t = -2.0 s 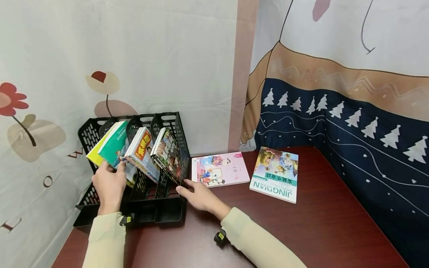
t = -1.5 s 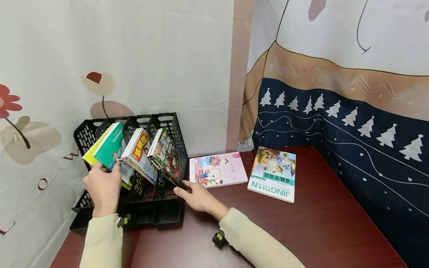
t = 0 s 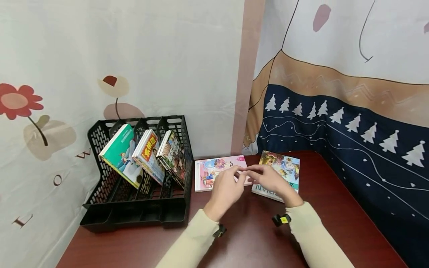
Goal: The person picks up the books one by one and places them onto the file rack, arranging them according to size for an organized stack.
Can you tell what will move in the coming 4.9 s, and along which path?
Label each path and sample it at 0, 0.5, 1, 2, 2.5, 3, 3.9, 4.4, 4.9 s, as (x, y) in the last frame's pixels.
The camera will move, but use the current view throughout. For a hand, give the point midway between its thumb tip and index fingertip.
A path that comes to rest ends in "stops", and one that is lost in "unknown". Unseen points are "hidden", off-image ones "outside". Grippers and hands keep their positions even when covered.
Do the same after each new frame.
white and teal JINGDIAN book: (279, 174) (279, 174) (278, 177) (277, 175) (278, 168) (276, 161) (249, 161) (239, 168) (233, 179)
left hand: (240, 171) (257, 181) (254, 187) (257, 187) (257, 188) (249, 174) (225, 164) (218, 164) (215, 162)
right hand: (240, 171) (289, 170) (293, 172) (292, 174) (285, 168) (285, 161) (259, 153) (249, 154) (252, 159)

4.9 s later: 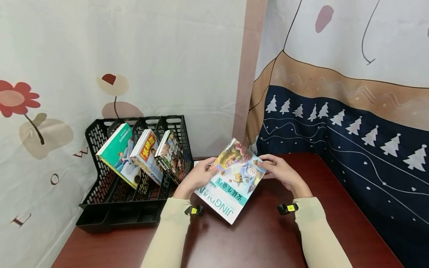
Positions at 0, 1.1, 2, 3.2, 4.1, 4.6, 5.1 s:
white and teal JINGDIAN book: (232, 180) (240, 171) (235, 184) (235, 155) (217, 161) (186, 161) (150, 165)
left hand: (214, 163) (203, 155) (213, 162) (215, 150) (198, 155) (166, 158) (127, 164)
right hand: (252, 161) (253, 161) (243, 169) (243, 155) (232, 168) (212, 185) (192, 186)

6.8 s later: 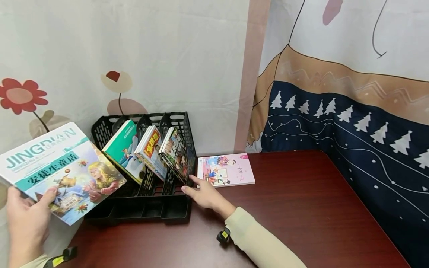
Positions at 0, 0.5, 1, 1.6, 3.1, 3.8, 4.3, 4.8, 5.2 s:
white and teal JINGDIAN book: hidden (65, 161) (69, 158) (88, 151) (103, 154) stops
right hand: (179, 181) (179, 181) (180, 181) (180, 181) (180, 182) (180, 182) (198, 173) (239, 158) (243, 164)

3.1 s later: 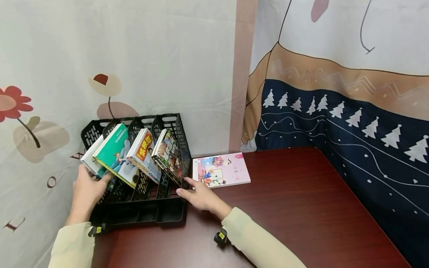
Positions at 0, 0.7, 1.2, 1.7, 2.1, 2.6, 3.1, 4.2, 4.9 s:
pink illustrated book: (221, 170) (221, 170) (221, 170) (222, 170) (221, 170) (221, 171) (224, 171) (229, 160) (228, 168)
left hand: (92, 169) (110, 163) (178, 166) (199, 160) (198, 170) (198, 172) (201, 175) (198, 161) (196, 159)
right hand: (175, 184) (175, 185) (193, 174) (234, 158) (238, 163) (238, 163) (239, 163) (246, 150) (243, 153)

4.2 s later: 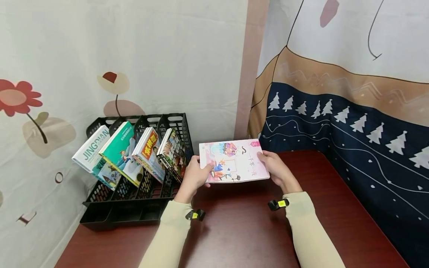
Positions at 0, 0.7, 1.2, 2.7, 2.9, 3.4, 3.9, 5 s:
pink illustrated book: (233, 161) (232, 169) (228, 167) (225, 160) (228, 159) (224, 163) (215, 162) (166, 165)
left hand: (203, 161) (201, 159) (198, 164) (205, 162) (209, 161) (204, 153) (196, 151) (146, 156)
right hand: (251, 152) (247, 154) (250, 149) (232, 160) (235, 158) (233, 161) (225, 167) (198, 183)

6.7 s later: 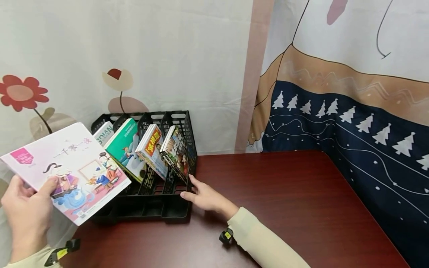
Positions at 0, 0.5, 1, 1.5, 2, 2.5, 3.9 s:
pink illustrated book: (90, 165) (87, 160) (84, 155) (73, 153) (86, 145) (88, 143) (104, 148)

